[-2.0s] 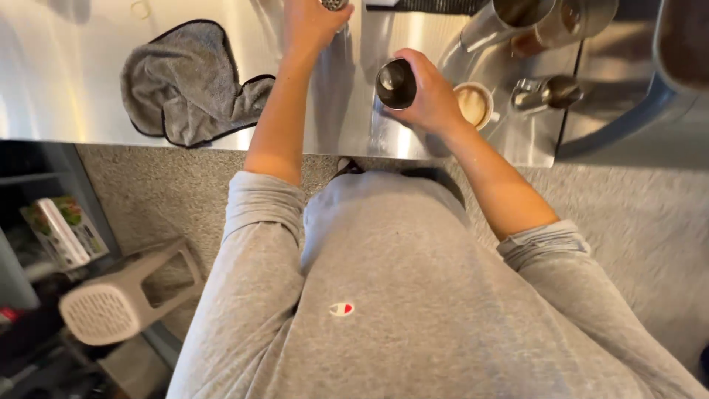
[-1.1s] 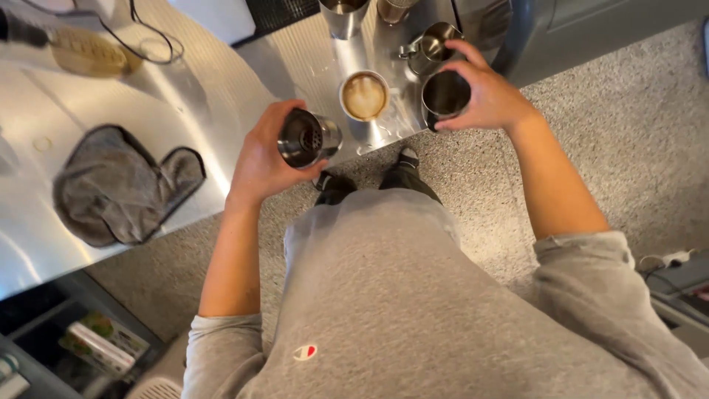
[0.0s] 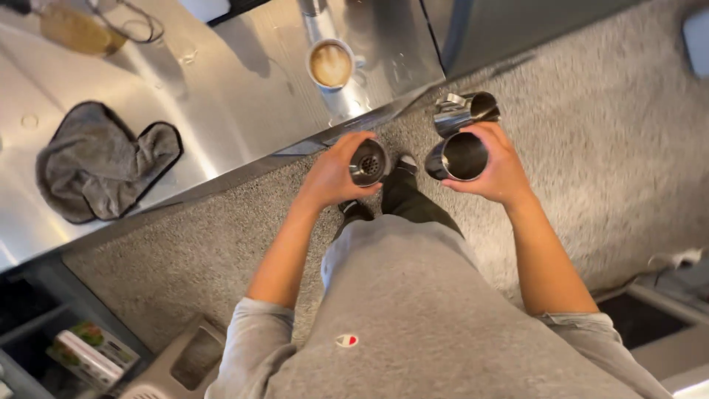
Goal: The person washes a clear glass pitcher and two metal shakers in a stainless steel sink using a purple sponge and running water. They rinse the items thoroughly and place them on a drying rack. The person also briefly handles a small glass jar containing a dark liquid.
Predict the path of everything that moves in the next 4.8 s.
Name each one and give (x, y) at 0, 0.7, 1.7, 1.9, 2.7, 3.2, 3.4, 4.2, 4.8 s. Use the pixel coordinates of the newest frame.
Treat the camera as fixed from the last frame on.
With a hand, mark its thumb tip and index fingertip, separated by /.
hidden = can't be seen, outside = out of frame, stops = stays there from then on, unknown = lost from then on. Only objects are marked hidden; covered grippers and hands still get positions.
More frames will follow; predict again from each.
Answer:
steel shaker strainer lid: (368, 163) (408, 159) (533, 117) (619, 89) outside outside outside outside outside
steel shaker tin: (379, 158) (422, 162) (566, 119) (658, 97) outside outside outside outside outside
steel shaker tin: (458, 157) (489, 183) (602, 190) (666, 195) outside outside outside outside outside
steel milk pitcher with handle: (466, 113) (507, 144) (660, 150) outside outside outside outside outside outside
left hand: (377, 188)/(369, 138) (423, 181)/(412, 133) (545, 150)/(549, 85) (626, 127)/(651, 51) outside outside outside outside outside
right hand: (444, 183)/(462, 134) (477, 203)/(499, 160) (578, 208)/(634, 170) (644, 208)/(707, 175) outside outside outside outside outside

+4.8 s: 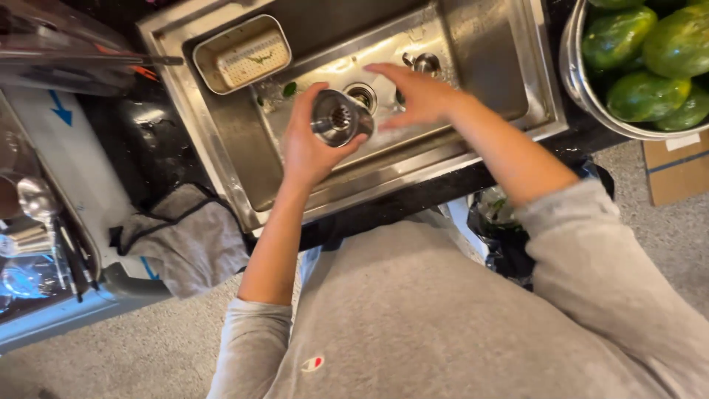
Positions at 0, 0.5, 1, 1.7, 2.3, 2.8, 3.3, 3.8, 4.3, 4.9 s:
steel shaker strainer lid: (335, 119) (266, 83) (293, 40) outside (347, 6) (344, 33) (342, 52) (325, 43) (258, 107) (248, 126)
steel shaker tin: (360, 120) (374, 115) (391, 107) (379, 102) (385, 97) (390, 96) (400, 95) (404, 97) (308, 54) (332, 76)
left hand: (363, 134)/(325, 82) (292, 106)/(247, 44) (305, 46)/(290, 3) outside (365, 38)/outside (351, 24)/(348, 8) (359, 81)/(329, 17) (318, 37)/(318, 38) (218, 105)/(268, 108) (212, 125)/(261, 127)
right hand: (383, 127)/(370, 63) (361, 147)/(376, 87) (372, 139)/(404, 80) (363, 132)/(402, 72) (364, 125)/(399, 75) (370, 121)/(412, 71) (380, 120)/(415, 73) (391, 110)/(424, 66) (308, 78)/(295, 19) (320, 86)/(326, 37)

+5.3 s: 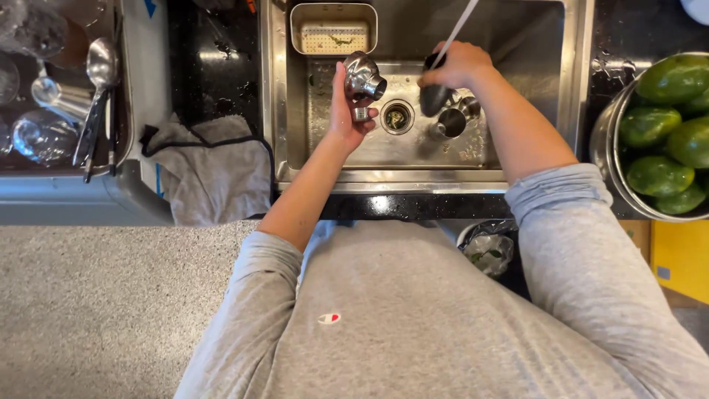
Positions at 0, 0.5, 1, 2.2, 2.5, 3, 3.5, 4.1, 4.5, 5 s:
steel shaker strainer lid: (363, 76) (378, 83) (388, 80) outside outside (492, 23) (374, 94) (360, 99) (386, 93) (380, 94)
steel shaker tin: (434, 85) (428, 62) (435, 93) (463, 116) (467, 116) (470, 113) (423, 74) (435, 78) (438, 65) (438, 59)
left hand: (334, 66)/(365, 84) (371, 83)/(367, 69) (404, 96)/(383, 51) outside/(467, 18) outside/(454, 1) (490, 61)/outside (378, 94)/(373, 93) (349, 86)/(360, 90) (384, 91)/(384, 73) (372, 81)/(380, 77)
right hand: (421, 85)/(436, 54) (412, 74)/(433, 42) (426, 93)/(449, 63) (451, 127)/(482, 91) (451, 127)/(483, 92) (456, 121)/(486, 92) (419, 73)/(431, 32) (421, 79)/(442, 37) (425, 63)/(450, 32) (426, 68)/(448, 28)

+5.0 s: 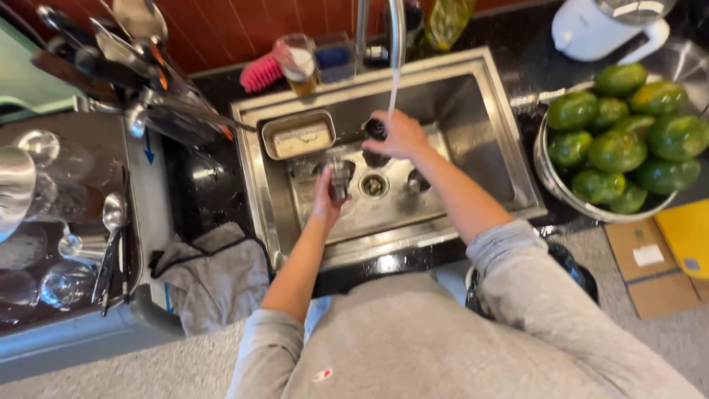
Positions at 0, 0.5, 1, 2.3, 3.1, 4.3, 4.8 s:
steel shaker strainer lid: (338, 177) (337, 171) (345, 172) (393, 132) (382, 137) (322, 192) (319, 186)
steel shaker tin: (376, 141) (377, 148) (379, 142) (432, 155) (430, 155) (368, 154) (368, 179)
left hand: (327, 169)/(335, 164) (315, 160)/(343, 158) (324, 155)/(355, 165) (384, 117)/(397, 122) (366, 113)/(376, 131) (312, 191)/(318, 182) (318, 191)/(304, 180)
right hand: (367, 149)/(376, 118) (368, 150)/(377, 122) (372, 147)/(381, 119) (418, 184)/(432, 155) (424, 169)/(445, 150) (370, 166)/(367, 131) (373, 167)/(379, 164)

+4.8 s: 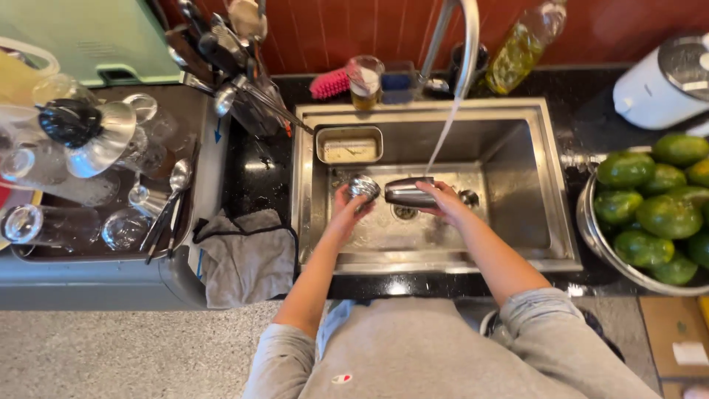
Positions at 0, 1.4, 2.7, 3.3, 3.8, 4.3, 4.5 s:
steel shaker strainer lid: (362, 191) (345, 188) outside outside (172, 20) hidden hidden
steel shaker tin: (410, 193) (372, 191) outside (155, 20) (178, 32) (171, 47) hidden
left hand: (361, 194)/(348, 183) (360, 193)/(342, 170) outside outside (168, 18)/outside (167, 24)/outside (159, 46)/(103, 3)
right hand: (418, 181)/(422, 182) (378, 214)/(375, 172) (99, 33)/outside (155, 49)/outside (179, 57)/(178, 15) (162, 61)/(169, 10) (197, 86)/(199, 47)

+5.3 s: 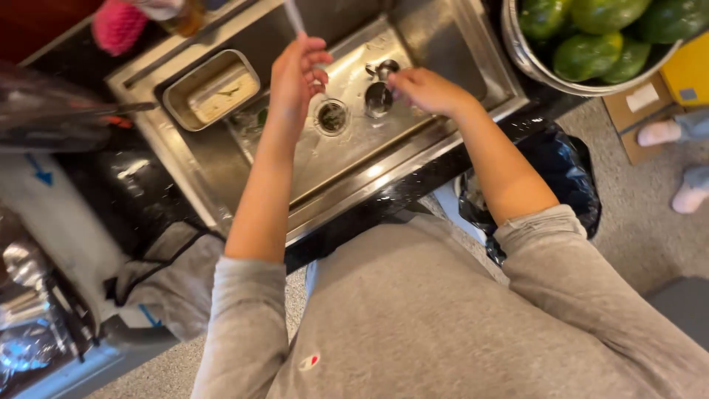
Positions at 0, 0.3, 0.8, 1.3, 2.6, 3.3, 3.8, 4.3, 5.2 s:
steel milk pitcher with handle: (385, 71) (385, 71) (389, 55) (326, 66) (350, 50) (331, 60) (310, 67) (308, 71) (298, 67)
left hand: (308, 41)/(326, 49) (371, 51)/(354, 40) (393, 63)/(388, 42) (310, 57)/(311, 59) (338, 49)/(323, 40) (301, 53)/(313, 53) (265, 78)/(300, 49) (298, 77)/(307, 67) (249, 72)/(302, 28)
right hand: (392, 76)/(389, 84) (411, 96)/(416, 93) (425, 89)/(427, 88) (421, 84)/(422, 80) (350, 66)/(360, 25) (339, 75)/(334, 39) (347, 45)/(333, 28) (332, 92)/(313, 31) (366, 26)/(341, 4)

